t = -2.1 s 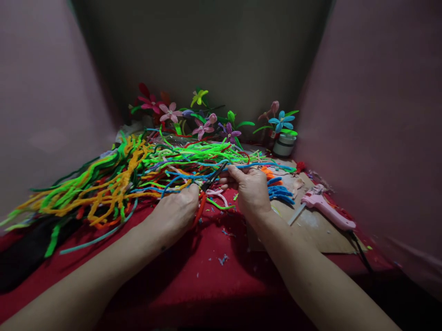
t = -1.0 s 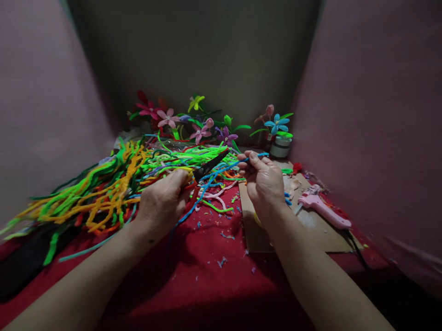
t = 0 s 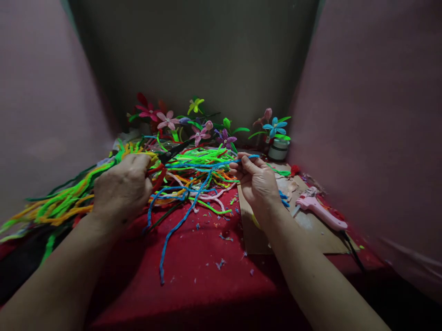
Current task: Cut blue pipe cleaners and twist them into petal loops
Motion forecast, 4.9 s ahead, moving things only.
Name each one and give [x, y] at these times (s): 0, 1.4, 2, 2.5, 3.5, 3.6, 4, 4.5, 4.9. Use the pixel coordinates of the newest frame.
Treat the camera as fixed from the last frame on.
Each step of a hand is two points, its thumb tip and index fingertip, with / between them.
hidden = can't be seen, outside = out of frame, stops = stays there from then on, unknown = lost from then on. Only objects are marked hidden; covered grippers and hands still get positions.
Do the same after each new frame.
scissors with red and yellow handles: [161, 160] [197, 192] [195, 191] [195, 190] [197, 192] [196, 191] [198, 216] [194, 232] [194, 232]
blue pipe cleaner: [218, 165] [215, 171] [214, 171] [214, 171] [215, 171] [215, 171] [217, 167] [214, 171] [208, 176]
left hand: [151, 172]/[151, 170] [184, 203]/[183, 206] [175, 202]/[180, 203] [174, 200]/[178, 202] [178, 202]/[184, 204] [181, 202]/[184, 204] [193, 218]/[186, 229] [193, 174]/[198, 178] [205, 177]/[212, 177]
right hand: [242, 156]/[243, 156] [229, 165]/[234, 163] [229, 166]/[235, 165] [227, 168]/[234, 166] [226, 168]/[233, 168] [226, 168]/[234, 167] [242, 160]/[250, 158] [241, 163]/[246, 160] [218, 170]/[217, 170]

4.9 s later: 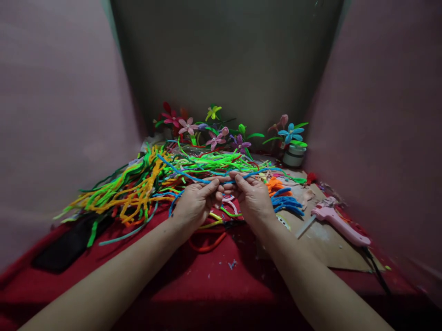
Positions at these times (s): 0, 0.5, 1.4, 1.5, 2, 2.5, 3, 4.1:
blue pipe cleaner: [224, 179] [223, 181] [222, 181] [221, 180] [216, 181] [217, 182] [216, 183] [211, 191]
left hand: [222, 180]/[228, 180] [224, 179]/[227, 180] [222, 183]/[222, 181] [224, 184]/[223, 178] [223, 179]/[221, 185] [222, 177]/[216, 185] [221, 176]/[219, 181] [215, 180]/[201, 192]
right hand: [235, 175]/[234, 174] [223, 183]/[223, 186] [224, 178]/[226, 181] [224, 181]/[224, 183] [223, 186]/[218, 191] [218, 191]/[220, 191] [219, 194]/[221, 195] [212, 207]/[220, 213]

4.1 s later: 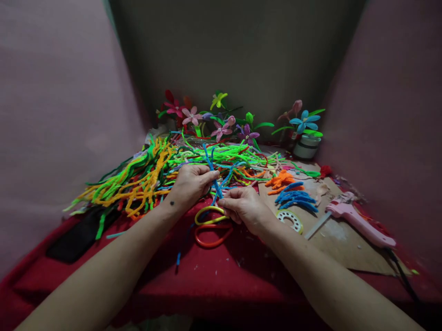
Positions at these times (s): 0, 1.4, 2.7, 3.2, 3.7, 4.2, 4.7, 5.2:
blue pipe cleaner: [217, 185] [218, 186] [220, 189] [223, 189] [223, 187] [226, 186] [221, 193] [219, 194]
left hand: [221, 173]/[206, 186] [223, 178]/[214, 189] [227, 182]/[207, 189] [229, 182]/[209, 190] [228, 181]/[210, 191] [228, 185]/[222, 192] [225, 198]/[226, 197] [221, 201]/[210, 205]
right hand: [218, 202]/[227, 209] [220, 198]/[227, 209] [221, 196]/[221, 199] [223, 197]/[221, 198] [223, 195]/[224, 197] [229, 192]/[229, 194] [228, 200]/[229, 202] [225, 204]/[225, 216]

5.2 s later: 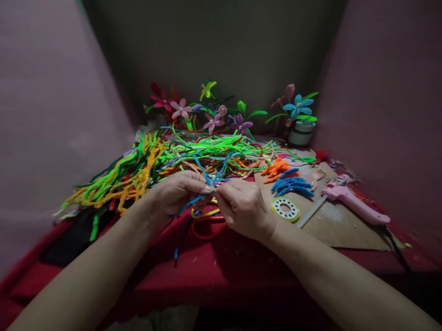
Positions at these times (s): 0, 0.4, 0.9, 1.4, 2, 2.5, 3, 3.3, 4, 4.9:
blue pipe cleaner: [211, 186] [212, 182] [219, 177] [213, 178] [212, 182] [210, 184] [211, 186] [211, 185] [219, 186] [211, 184]
left hand: [214, 192]/[203, 197] [213, 182]/[215, 177] [217, 183]/[214, 190] [210, 175]/[208, 183] [212, 186]/[208, 194] [211, 184]/[210, 187] [212, 184]/[209, 185] [213, 183]/[212, 183] [219, 181]/[215, 189] [213, 173]/[208, 180]
right hand: [219, 195]/[220, 207] [218, 185]/[220, 194] [217, 190]/[220, 200] [214, 187]/[215, 198] [219, 183]/[207, 179] [212, 186]/[211, 193] [215, 186]/[217, 197] [211, 188]/[214, 200] [209, 190]/[216, 204] [209, 190]/[213, 199]

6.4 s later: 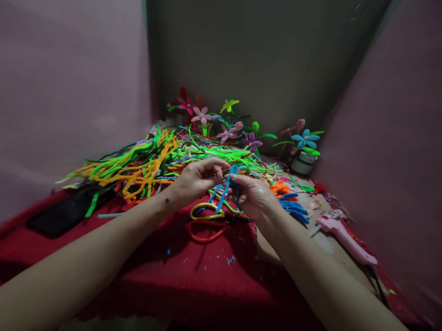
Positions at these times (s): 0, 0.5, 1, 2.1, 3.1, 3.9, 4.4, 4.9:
blue pipe cleaner: [229, 179] [240, 182] [239, 184] [241, 186] [231, 183] stops
left hand: [225, 181]/[231, 171] [237, 195]/[232, 199] [238, 198]/[230, 200] [234, 195]/[243, 199] [226, 192]/[221, 195] [230, 185]/[223, 190] [226, 193]/[221, 196] [233, 195]/[230, 185]
right hand: [231, 178]/[230, 179] [240, 177]/[237, 178] [239, 179]/[239, 178] [238, 179]/[240, 179] [231, 190]/[228, 193] [233, 185]/[233, 183] [228, 187]/[228, 190] [231, 184]/[231, 188]

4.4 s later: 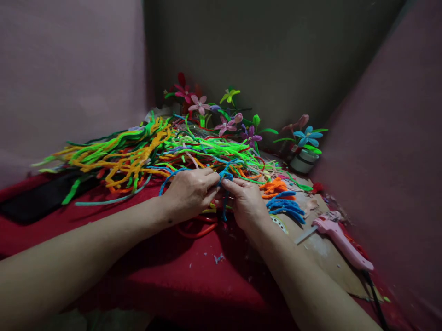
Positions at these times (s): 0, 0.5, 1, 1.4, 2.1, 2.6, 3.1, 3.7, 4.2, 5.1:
blue pipe cleaner: [225, 176] [226, 177] [227, 180] [227, 181] [226, 180] [226, 176] [219, 172] [226, 171] [226, 173] [225, 185]
left hand: [218, 187]/[213, 190] [225, 190]/[223, 179] [224, 200]/[224, 192] [220, 207]/[221, 203] [228, 192]/[224, 195] [225, 181]/[220, 188] [217, 174]/[215, 178] [218, 181]/[217, 182] [220, 181]/[222, 180] [223, 188]/[222, 189]
right hand: [221, 181]/[221, 184] [225, 178]/[224, 183] [229, 177]/[231, 183] [228, 177]/[231, 183] [228, 176]/[232, 184] [229, 174]/[227, 182] [211, 193]/[213, 194] [227, 176]/[227, 176] [222, 180]/[220, 180] [227, 173]/[228, 181]

